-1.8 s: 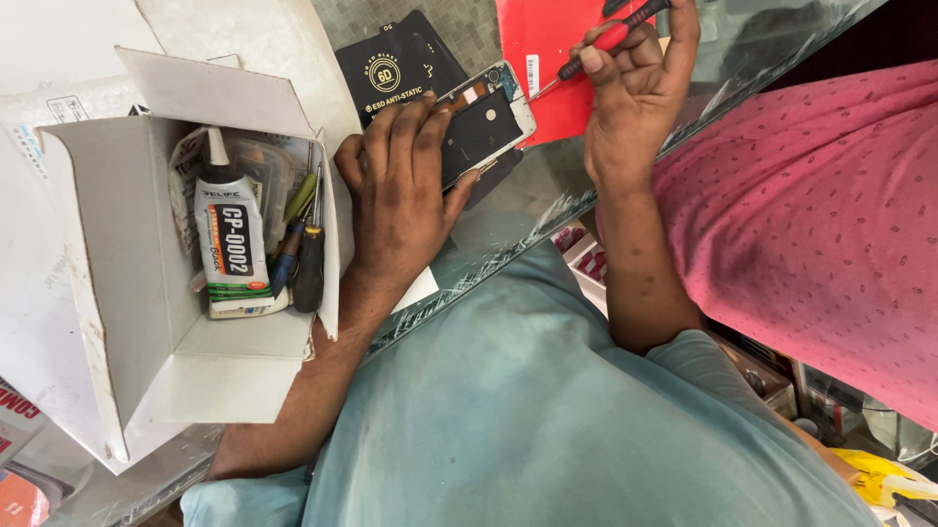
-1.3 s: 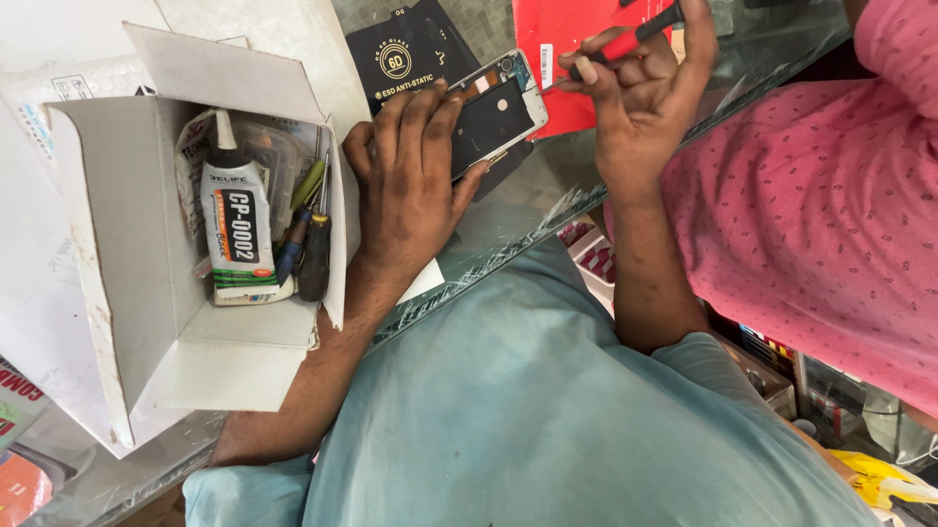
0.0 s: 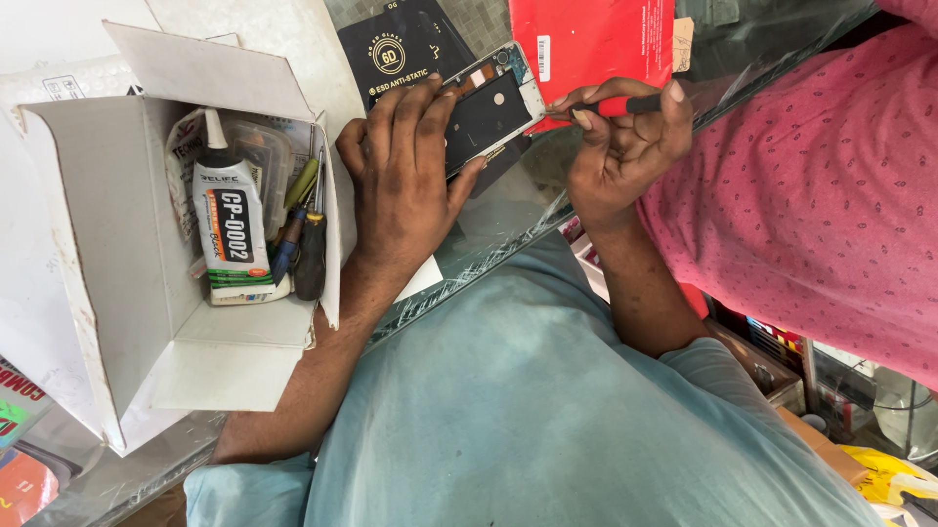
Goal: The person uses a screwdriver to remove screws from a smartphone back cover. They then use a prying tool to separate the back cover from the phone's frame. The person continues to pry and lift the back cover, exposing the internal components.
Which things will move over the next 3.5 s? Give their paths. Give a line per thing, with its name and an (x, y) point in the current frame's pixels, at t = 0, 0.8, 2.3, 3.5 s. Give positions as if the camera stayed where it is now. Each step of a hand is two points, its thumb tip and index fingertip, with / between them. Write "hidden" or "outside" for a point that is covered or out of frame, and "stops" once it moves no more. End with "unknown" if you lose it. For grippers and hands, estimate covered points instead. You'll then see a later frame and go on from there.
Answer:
red and black screwdriver: (604, 107) (594, 108) (585, 104) (592, 87)
right hand: (589, 107)/(674, 88) (564, 108)/(649, 88) (570, 108)/(641, 70) (546, 106)/(650, 48)

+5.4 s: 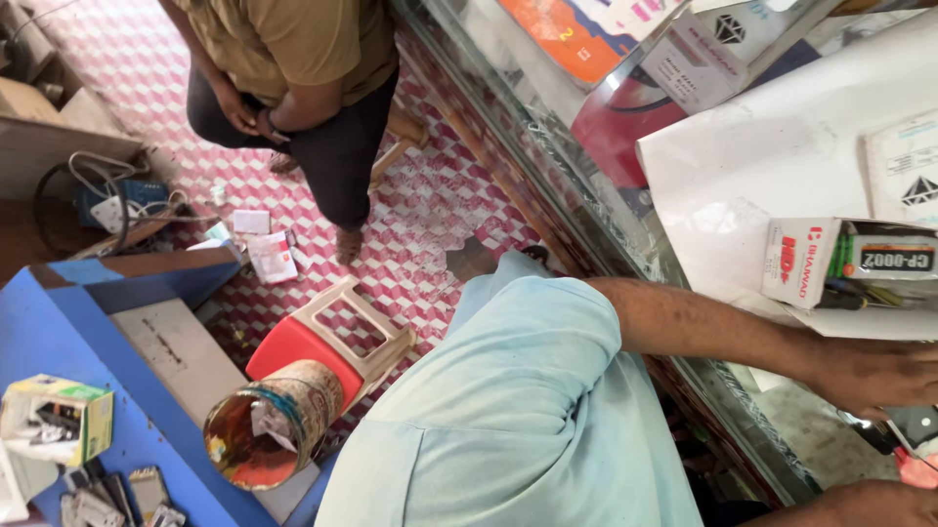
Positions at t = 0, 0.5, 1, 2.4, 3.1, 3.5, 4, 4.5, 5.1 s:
opened smartphone: hidden (927, 435) hidden outside outside outside outside stops

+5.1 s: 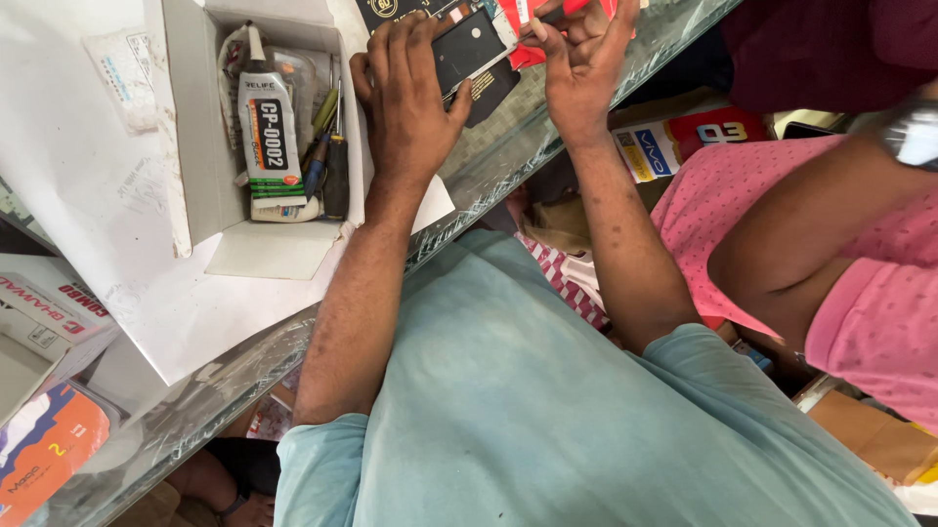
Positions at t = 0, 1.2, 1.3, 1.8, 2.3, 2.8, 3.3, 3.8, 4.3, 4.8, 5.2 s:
red and black screwdriver: (557, 12) (532, 14) (538, 9) (572, 8) (571, 6) (595, 5) (603, 11) (597, 13) (598, 12) (599, 1) outside
opened smartphone: (453, 53) (426, 64) (431, 60) (438, 62) (417, 47) (419, 55) (425, 59) (420, 60) (419, 58) (419, 55) (411, 53)
left hand: (467, 84)/(429, 19) (451, 88)/(402, 27) (450, 84)/(402, 27) (463, 83)/(426, 25) (486, 42)/(478, 44) (495, 36)/(490, 38) (498, 39)/(491, 36) (493, 39)/(485, 34) (492, 27)/(480, 26) (492, 29)/(475, 33) (489, 28)/(469, 32)
right hand: (542, 24)/outside (506, 33)/outside (512, 33)/outside (555, 16)/outside (573, 0)/outside (587, 5)/outside (592, 10)/outside (585, 14)/outside (586, 12)/outside (583, 4)/outside outside

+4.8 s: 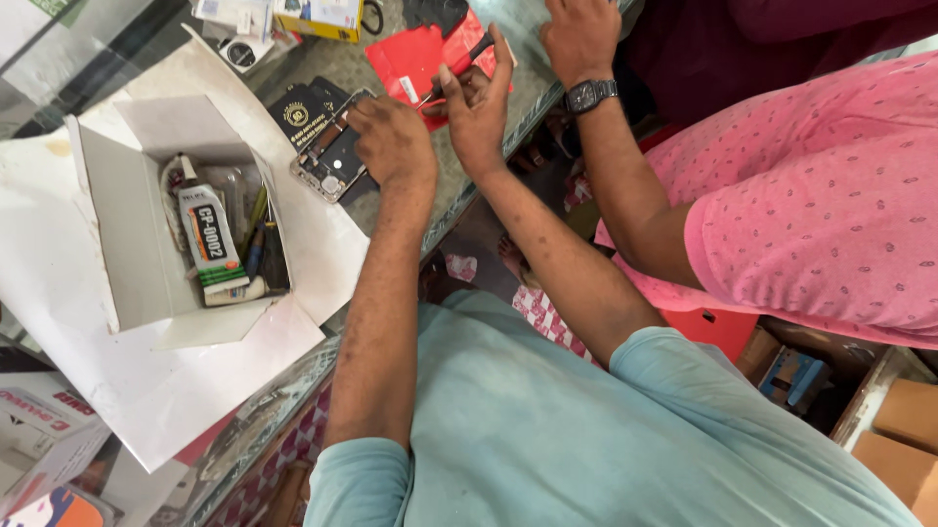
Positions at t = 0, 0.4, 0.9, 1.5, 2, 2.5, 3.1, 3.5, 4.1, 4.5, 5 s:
red and black screwdriver: (456, 67) (447, 65) (450, 75) (454, 76) (453, 73) (457, 70) (468, 73) (475, 74) (438, 87) (431, 91) (427, 94)
opened smartphone: (343, 148) (337, 148) (349, 148) (351, 142) (351, 151) (346, 138) (362, 139) (369, 125) (365, 142) (364, 145) (359, 147)
left hand: (393, 112)/(382, 118) (391, 111)/(378, 119) (384, 104)/(376, 100) (374, 128)/(368, 118) (384, 127)/(377, 123) (368, 131)/(356, 129) (377, 79)/(373, 70) (371, 92)/(360, 61) (417, 155)/(368, 103) (413, 160)/(368, 108) (410, 161)/(367, 110)
right hand: (443, 73)/(494, 29) (436, 68)/(487, 27) (442, 71)/(485, 28) (444, 69)/(487, 25) (443, 74)/(490, 28) (444, 74)/(489, 25) (455, 73)/(501, 27) (462, 77)/(506, 26) (436, 98)/(460, 48) (431, 103)/(451, 55) (428, 104)/(446, 58)

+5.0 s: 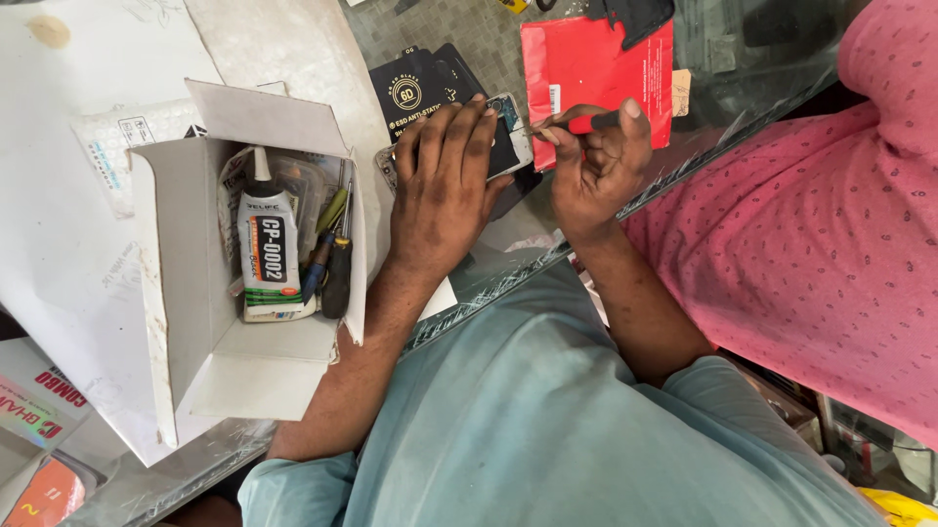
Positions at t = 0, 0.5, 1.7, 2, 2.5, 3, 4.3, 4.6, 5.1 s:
red and black screwdriver: (575, 124) (577, 127) (544, 134) (547, 134) (542, 127) (556, 112) (572, 107) stops
right hand: (564, 129)/(630, 102) (556, 132)/(630, 109) (536, 137)/(591, 118) (532, 138)/(584, 117) (533, 135)/(580, 109) (549, 121)/(598, 73) (547, 112)/(631, 82) (543, 114)/(623, 83) (540, 113)/(622, 80)

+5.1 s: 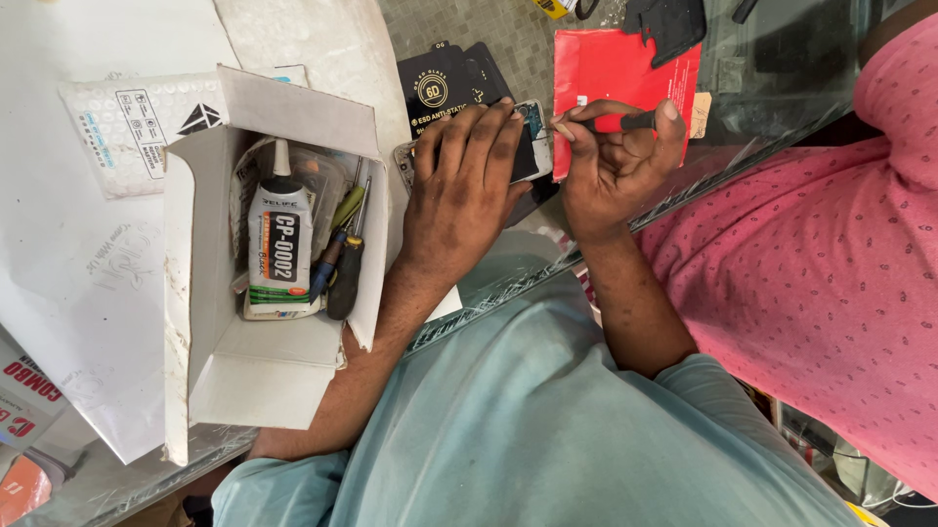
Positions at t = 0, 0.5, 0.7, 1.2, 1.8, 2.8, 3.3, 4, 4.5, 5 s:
red and black screwdriver: (602, 124) (592, 109) (593, 109) (585, 117) (599, 118) (594, 116) (596, 108) (595, 114) stops
right hand: (571, 124)/(667, 103) (558, 116)/(648, 82) (569, 118)/(650, 80) (547, 126)/(622, 81) (576, 125)/(661, 75) (565, 126)/(639, 78) (584, 119)/(641, 70) (578, 125)/(642, 77) (565, 124)/(632, 76) (573, 121)/(640, 75)

